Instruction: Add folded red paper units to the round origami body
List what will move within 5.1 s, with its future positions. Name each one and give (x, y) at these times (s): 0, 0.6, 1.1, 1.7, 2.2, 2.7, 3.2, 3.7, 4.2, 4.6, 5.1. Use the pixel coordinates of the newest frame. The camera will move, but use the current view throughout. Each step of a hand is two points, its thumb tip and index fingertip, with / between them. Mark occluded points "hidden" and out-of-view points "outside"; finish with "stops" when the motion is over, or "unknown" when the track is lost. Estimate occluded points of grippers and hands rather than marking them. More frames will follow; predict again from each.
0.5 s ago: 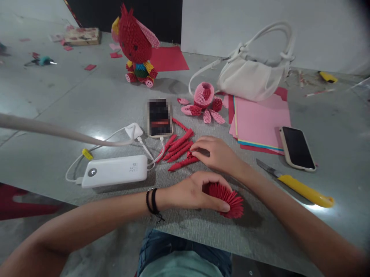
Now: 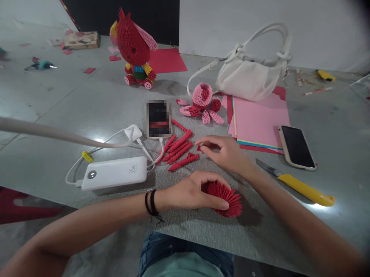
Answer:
round red origami body: (223, 199) (218, 184) (214, 172) (217, 171) (218, 172) (217, 175) (214, 173) (213, 173) (216, 184) (222, 210) (220, 203)
small folded red paper unit: (199, 148) (229, 159) (234, 163) (234, 164) (234, 165) (232, 167) (227, 168) hidden hidden hidden hidden
small folded red paper unit: (190, 155) (190, 155) (190, 155) (190, 155) (190, 155) (190, 155) (190, 155) (190, 155) (190, 155) (190, 155) (196, 147)
left hand: (237, 213)/(233, 197) (230, 191)/(224, 180) (223, 174)/(218, 164) (224, 175)/(220, 162) (224, 175)/(223, 162) (225, 183)/(226, 167) (224, 178)/(223, 168) (224, 176)/(221, 168) (226, 185)/(222, 180) (233, 221)/(234, 217) (234, 212)/(231, 205)
right hand: (202, 147)/(194, 146) (229, 161)/(231, 157) (233, 165)/(232, 159) (235, 161)/(234, 159) (234, 162)/(233, 161) (231, 163)/(231, 162) (225, 168)/(226, 165) (221, 169)/(227, 161) (218, 167)/(220, 165) (194, 156)/(189, 152) (198, 147)/(195, 148)

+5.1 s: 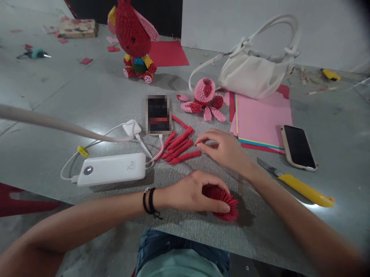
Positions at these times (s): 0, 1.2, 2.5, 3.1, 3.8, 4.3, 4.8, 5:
round red origami body: (221, 202) (222, 175) (217, 180) (216, 180) (214, 176) (215, 177) (214, 173) (213, 172)
small folded red paper unit: (197, 145) (234, 163) (228, 167) (227, 168) (226, 166) (227, 166) (227, 165) (227, 164)
left hand: (235, 212)/(232, 205) (231, 186)/(228, 167) (227, 185)/(225, 180) (228, 182)/(225, 179) (226, 177)/(222, 175) (227, 179)/(223, 176) (225, 176)/(222, 174) (224, 176)/(222, 171)
right hand: (198, 144)/(196, 146) (234, 159)/(234, 157) (227, 165)/(228, 163) (226, 166)/(228, 164) (225, 161)/(227, 165) (226, 165)/(227, 163) (226, 161)/(228, 164) (227, 159)/(229, 163)

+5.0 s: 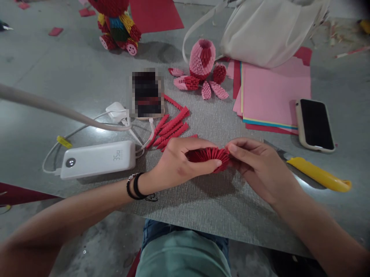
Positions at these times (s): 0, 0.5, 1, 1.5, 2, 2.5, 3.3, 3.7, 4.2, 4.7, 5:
left hand: (222, 164)/(220, 158) (222, 164)/(220, 162) (221, 165)/(218, 164) (218, 163)/(219, 158) (222, 161)/(222, 153) (221, 161)/(217, 148) (220, 160)/(216, 150) stops

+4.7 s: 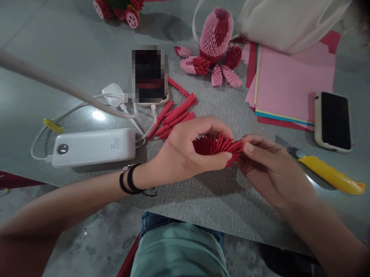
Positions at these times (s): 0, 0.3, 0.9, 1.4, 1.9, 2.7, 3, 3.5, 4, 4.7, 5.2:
small folded red paper unit: (240, 145) (240, 145) (240, 148) (234, 147) (233, 146) (236, 141) (235, 141) (233, 143) hidden hidden hidden
left hand: (231, 155)/(231, 144) (231, 155)/(230, 144) (232, 157)/(230, 148) (229, 155)/(227, 149) (229, 155)/(227, 142) (233, 157)/(233, 139) (234, 157)/(227, 143) (230, 157)/(227, 145) (234, 161)/(231, 144) (232, 145)/(227, 150) (238, 151)/(230, 147)
right hand: (240, 144)/(244, 142) (240, 144)/(241, 145) (238, 148)/(238, 146) (232, 146)/(236, 144) (232, 145)/(236, 142) (236, 143)/(241, 137) (233, 145)/(239, 142) (229, 148)/(235, 145) (235, 140)/(233, 138) (231, 142)/(229, 145) (234, 137)/(232, 137)

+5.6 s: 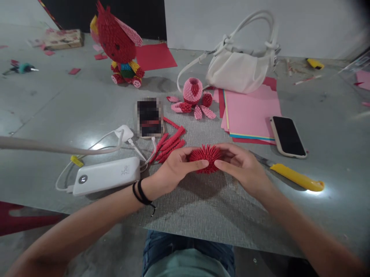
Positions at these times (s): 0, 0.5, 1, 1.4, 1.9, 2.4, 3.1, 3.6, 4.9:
round red origami body: (206, 159) (207, 159) (207, 161) (206, 161) (205, 161) (205, 161) (204, 162) (205, 162) (217, 203)
left hand: (213, 163)/(212, 154) (214, 165)/(210, 152) (213, 168)/(209, 153) (214, 170)/(208, 153) (214, 168)/(208, 156) (212, 162)/(207, 157) (203, 153)/(205, 159) (208, 166)/(207, 155) (229, 221)/(220, 208)
right hand: (213, 161)/(212, 149) (215, 160)/(215, 153) (214, 164)/(215, 155) (214, 165)/(214, 156) (214, 166)/(215, 156) (213, 166)/(213, 158) (213, 165)/(214, 156) (214, 165)/(215, 156) (193, 154)/(189, 151)

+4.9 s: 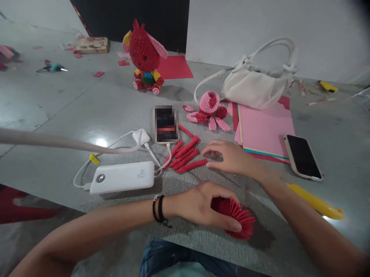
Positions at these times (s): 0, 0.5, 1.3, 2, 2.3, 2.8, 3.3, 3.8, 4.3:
round red origami body: (235, 218) (228, 187) (233, 195) (226, 180) (225, 179) (224, 181) stops
strip of stacked red paper units: (191, 166) (209, 162) (228, 170) (247, 163) (246, 164) (243, 165) stops
left hand: (250, 239)/(237, 224) (241, 192)/(235, 187) (239, 208)/(239, 194) (234, 190)/(231, 179) (234, 188)/(230, 177) (234, 189)/(229, 184) stops
right hand: (206, 163)/(203, 160) (223, 164)/(225, 162) (244, 202)/(241, 185) (242, 169)/(240, 159) (243, 169)/(239, 161) (238, 169)/(236, 163) (238, 170)/(236, 165) stops

